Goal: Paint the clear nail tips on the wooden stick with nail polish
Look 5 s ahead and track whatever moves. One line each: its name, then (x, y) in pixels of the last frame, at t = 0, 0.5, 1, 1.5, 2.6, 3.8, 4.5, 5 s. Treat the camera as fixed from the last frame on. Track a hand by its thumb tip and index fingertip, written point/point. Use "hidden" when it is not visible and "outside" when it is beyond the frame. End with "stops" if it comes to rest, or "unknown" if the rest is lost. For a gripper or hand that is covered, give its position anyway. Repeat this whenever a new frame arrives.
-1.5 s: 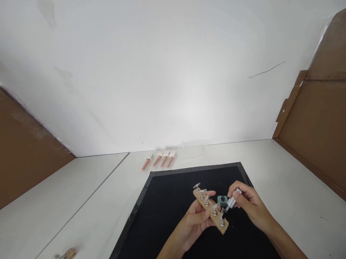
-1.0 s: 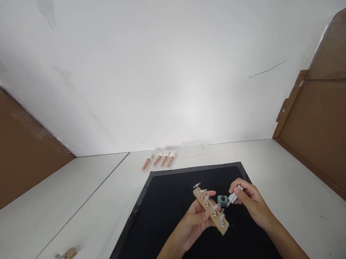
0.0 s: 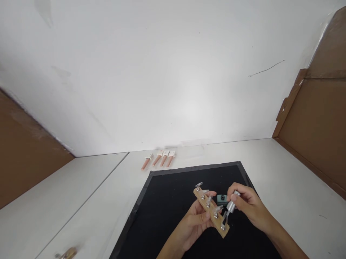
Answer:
silver nail polish brush cap: (233, 202) (233, 201) (233, 196) (237, 190) (229, 190) (236, 180) (235, 187) (231, 200)
left hand: (211, 214)/(214, 194) (212, 214)/(214, 195) (210, 214)/(213, 194) (209, 212)/(212, 193) (207, 208)/(210, 191) (205, 207)/(207, 190) (208, 209)/(209, 193) (211, 211)/(212, 192)
right hand: (228, 192)/(228, 205) (229, 190)/(230, 204) (234, 192)/(230, 195) (240, 187)/(239, 191) (227, 190)/(226, 196) (239, 179)/(232, 173) (239, 185)/(232, 178) (233, 195)/(226, 191)

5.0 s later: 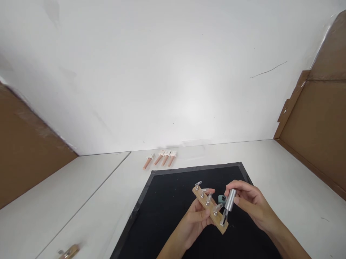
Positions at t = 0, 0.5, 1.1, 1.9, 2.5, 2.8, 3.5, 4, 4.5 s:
silver nail polish brush cap: (230, 199) (230, 198) (231, 194) (230, 204) (231, 196) (233, 194) (233, 184) (226, 190) (226, 192)
left hand: (211, 210)/(212, 191) (210, 212)/(213, 192) (209, 212)/(212, 192) (213, 213)/(214, 193) (212, 217)/(214, 195) (211, 218)/(213, 195) (210, 215)/(213, 194) stops
right hand: (233, 195)/(226, 191) (233, 194)/(225, 189) (233, 189)/(227, 185) (233, 199)/(224, 196) (231, 192)/(226, 189) (234, 189)/(228, 186) (232, 183)/(230, 178) (227, 191)/(221, 188) (228, 193)/(222, 192)

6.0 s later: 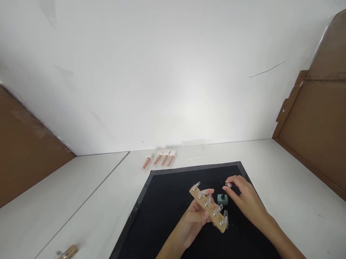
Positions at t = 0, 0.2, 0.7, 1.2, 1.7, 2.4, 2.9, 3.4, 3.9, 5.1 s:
wooden stick with clear nail tips: (208, 209) (208, 209) (207, 209) (207, 206) (206, 207) (204, 208) (204, 205) (208, 207) (208, 209) (211, 215)
silver nail polish brush cap: (228, 186) (229, 186) (230, 187) (230, 201) (229, 197) (235, 188) (239, 188) (229, 200) (231, 194) (237, 196)
left hand: (210, 212)/(213, 192) (210, 211)/(212, 192) (208, 212)/(211, 192) (209, 209)/(211, 191) (208, 210)/(211, 191) (205, 212)/(209, 193) (207, 206)/(209, 192) (212, 211)/(212, 194) (214, 216)/(213, 198) (215, 224)/(215, 202)
right hand: (226, 185)/(225, 186) (227, 184)/(225, 185) (229, 181)/(229, 184) (227, 192)/(226, 197) (227, 188)/(227, 192) (235, 175)/(234, 184) (235, 174)/(237, 185) (222, 190)/(232, 197) (226, 183)/(236, 192) (229, 185)/(241, 193)

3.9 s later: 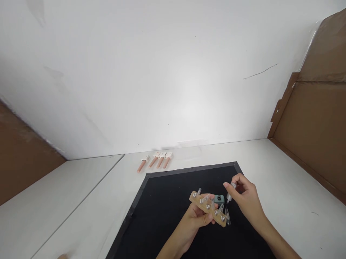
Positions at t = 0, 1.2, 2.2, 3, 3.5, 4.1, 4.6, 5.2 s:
wooden stick with clear nail tips: (208, 209) (212, 214) (212, 216) (211, 212) (210, 212) (209, 211) (211, 213) (208, 214)
silver nail polish brush cap: (231, 192) (237, 194) (239, 199) (238, 205) (237, 205) (238, 201) (239, 194) (232, 189)
left hand: (215, 215)/(213, 197) (216, 222)/(215, 201) (216, 224)/(215, 199) (214, 219)/(213, 197) (214, 218)/(213, 198) (213, 216)/(212, 195) (214, 219)/(213, 198) (209, 220)/(211, 200)
right hand: (225, 182)/(235, 190) (229, 183)/(241, 191) (232, 184)/(243, 194) (231, 190)/(242, 199) (230, 190)/(242, 199) (230, 188)/(242, 197) (233, 180)/(244, 192) (226, 184)/(234, 190)

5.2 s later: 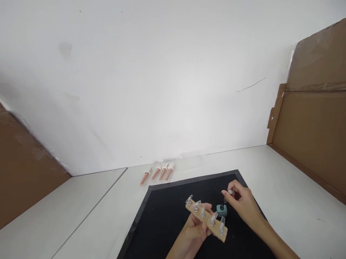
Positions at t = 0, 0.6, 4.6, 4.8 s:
wooden stick with clear nail tips: (206, 219) (206, 218) hidden (153, 225)
silver nail polish brush cap: (229, 195) (221, 203) stops
right hand: (223, 190)/(230, 195) (219, 205)/(220, 206) (246, 224)/(244, 221) (238, 208)/(235, 207)

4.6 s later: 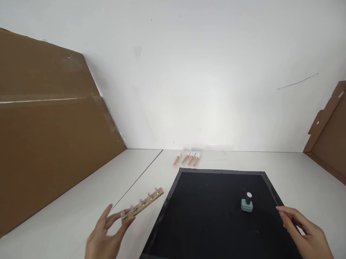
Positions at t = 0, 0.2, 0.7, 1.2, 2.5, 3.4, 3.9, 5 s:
wooden stick with clear nail tips: hidden (191, 194) (220, 208) (235, 219) (236, 216) stops
silver nail polish brush cap: (249, 197) (249, 197) (249, 197) (270, 179) (283, 177) (280, 173) stops
green nail polish bottle: (247, 206) (247, 206) (247, 206) (268, 187) (280, 184) (276, 180) stops
white polish bottle with pink cap: (196, 158) (196, 158) (196, 158) (196, 158) hidden (228, 173) (241, 183) (238, 196)
right hand: (280, 216)/(276, 215) (272, 200)/(268, 200) (257, 211)/(248, 198) (272, 187)/(270, 187) (282, 182)/(282, 185) (245, 182)/(241, 172) (240, 181)/(233, 181) (250, 179)/(252, 197)

